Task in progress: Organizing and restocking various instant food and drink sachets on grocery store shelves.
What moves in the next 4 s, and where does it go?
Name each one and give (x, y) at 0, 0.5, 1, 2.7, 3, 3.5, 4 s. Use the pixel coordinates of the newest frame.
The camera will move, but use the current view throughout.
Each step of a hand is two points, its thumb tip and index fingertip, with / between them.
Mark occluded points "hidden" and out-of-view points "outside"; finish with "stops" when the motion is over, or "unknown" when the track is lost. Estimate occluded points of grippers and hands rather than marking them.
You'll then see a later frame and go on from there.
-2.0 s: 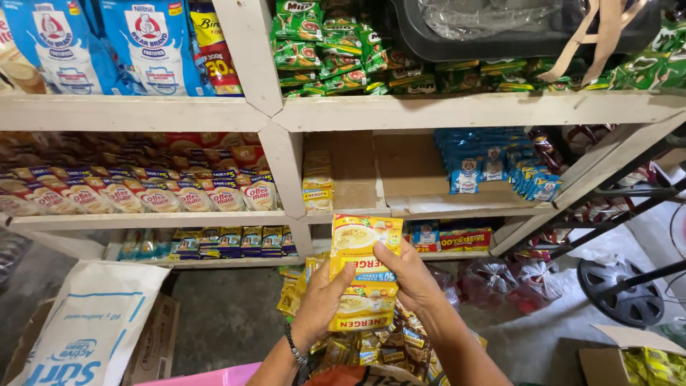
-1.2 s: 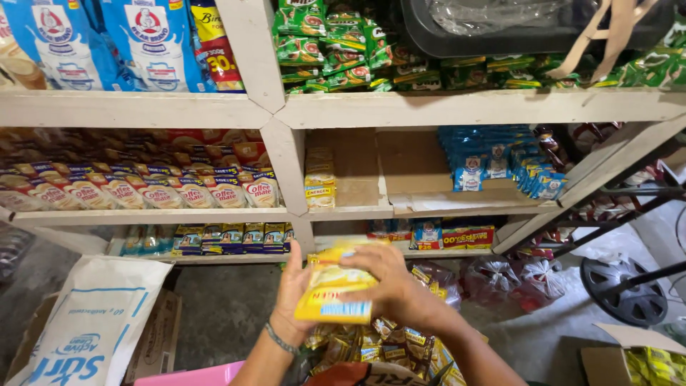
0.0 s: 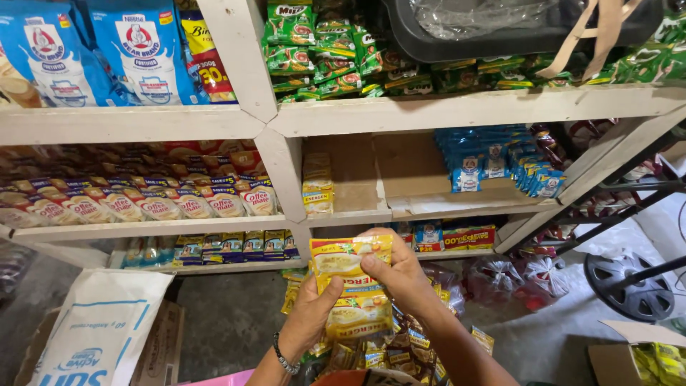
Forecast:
left hand: (338, 278)/(347, 263) (342, 281)/(342, 260) (352, 284)/(346, 271) unknown
right hand: (366, 257)/(362, 239) (373, 259)/(367, 254) (371, 273)/(373, 249) (373, 273)/(367, 263) (377, 266)/(368, 252) (389, 228)/(368, 233) (389, 259)/(373, 249)

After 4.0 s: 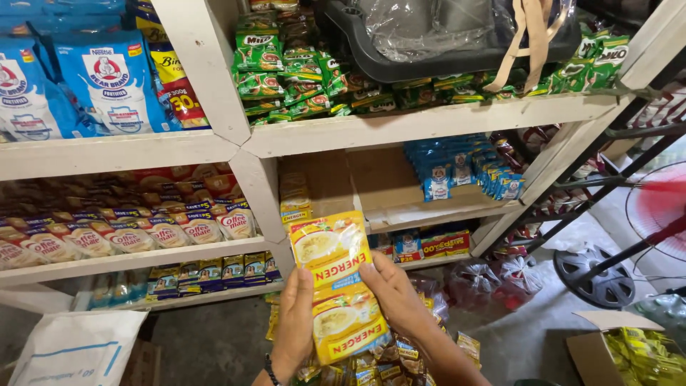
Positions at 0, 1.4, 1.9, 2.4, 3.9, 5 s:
yellow Energen sachet strip: (339, 286) (364, 208) (366, 203) (410, 221) (386, 244) (388, 231)
left hand: (305, 269)/(326, 261) (348, 193)/(353, 176) (349, 194)/(350, 180) (338, 238)/(340, 225) (366, 210)/(370, 211) (363, 230)/(376, 225)
right hand: (362, 266)/(347, 258) (392, 250)/(379, 235) (388, 264)/(388, 243) (458, 202)/(471, 190) (427, 213)/(412, 208) (437, 184)/(419, 187)

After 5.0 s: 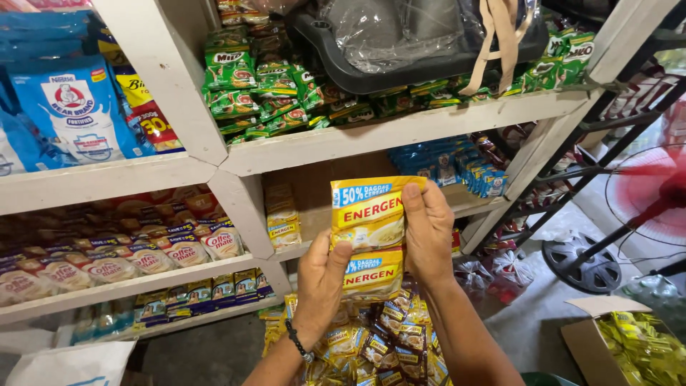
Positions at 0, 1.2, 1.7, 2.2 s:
yellow Energen sachet strip: (370, 238) (334, 245) (370, 235) (355, 289)
left hand: (345, 240)/(358, 233) (316, 233)/(320, 228) (364, 260)/(350, 241) (353, 306)/(337, 289)
right hand: (412, 188)/(396, 192) (359, 248)/(356, 225) (389, 233)/(386, 214) (371, 277)/(363, 272)

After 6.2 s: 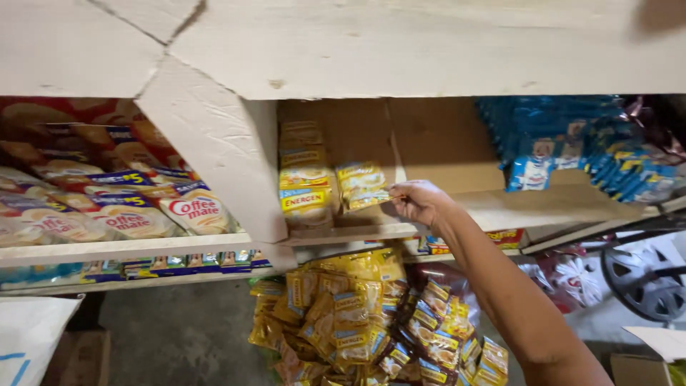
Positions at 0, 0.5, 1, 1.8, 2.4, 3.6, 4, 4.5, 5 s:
yellow Energen sachet strip: (363, 187) (359, 188) (353, 189) outside outside outside outside outside outside
right hand: (394, 186)/(390, 184) (378, 187)/(390, 169) (362, 195)/(368, 181) outside/(504, 383) outside outside outside outside outside

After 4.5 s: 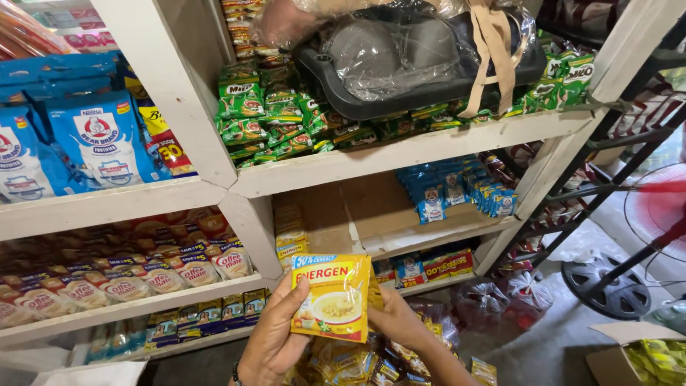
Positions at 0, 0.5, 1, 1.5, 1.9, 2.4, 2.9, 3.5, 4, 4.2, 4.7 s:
yellow Energen sachet strip: (332, 296) (323, 300) (318, 303) (345, 314) (343, 318) (327, 303) (328, 306) (334, 301) (342, 295) (343, 296) (341, 287)
left hand: (303, 279)/(322, 264) (291, 282)/(311, 269) (284, 282)/(302, 268) (312, 305)/(329, 291) (316, 308)/(325, 288) (297, 298)/(312, 295) (295, 296)/(321, 298) (327, 300)/(318, 290) (328, 312)/(336, 308) (330, 315)/(338, 309) (335, 311)/(336, 307)
right hand: (358, 306)/(349, 294) (359, 322)/(344, 311) (349, 310)/(336, 307) (384, 261)/(375, 243) (387, 257)/(372, 258) (368, 288)/(341, 308) (356, 296)/(342, 294) (364, 298)/(355, 294) (368, 302)/(363, 290) (368, 305)/(357, 304) (367, 300)/(360, 297)

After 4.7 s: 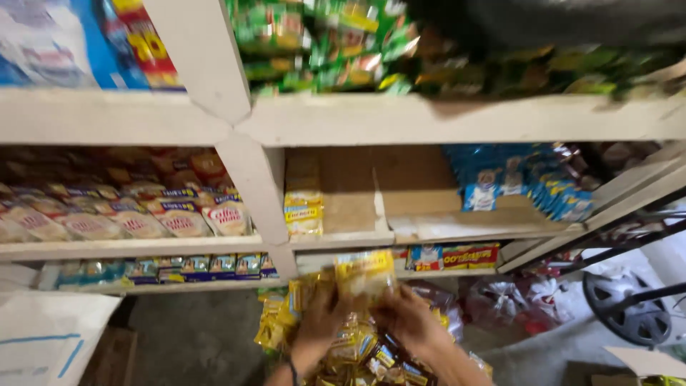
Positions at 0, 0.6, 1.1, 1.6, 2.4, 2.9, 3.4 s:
yellow Energen sachet strip: (364, 277) (371, 181) (349, 155) (322, 127) (317, 145) stops
left hand: (346, 297)/(346, 290) (341, 233)/(327, 216) (345, 220)/(335, 209) (349, 224)/(335, 222) (346, 229)/(340, 216) (340, 286)/(334, 264) outside
right hand: (389, 291)/(380, 284) (383, 183)/(380, 184) (360, 155)/(356, 156) (336, 134)/(341, 134) (320, 157)/(321, 143) (393, 297)/(392, 295) outside

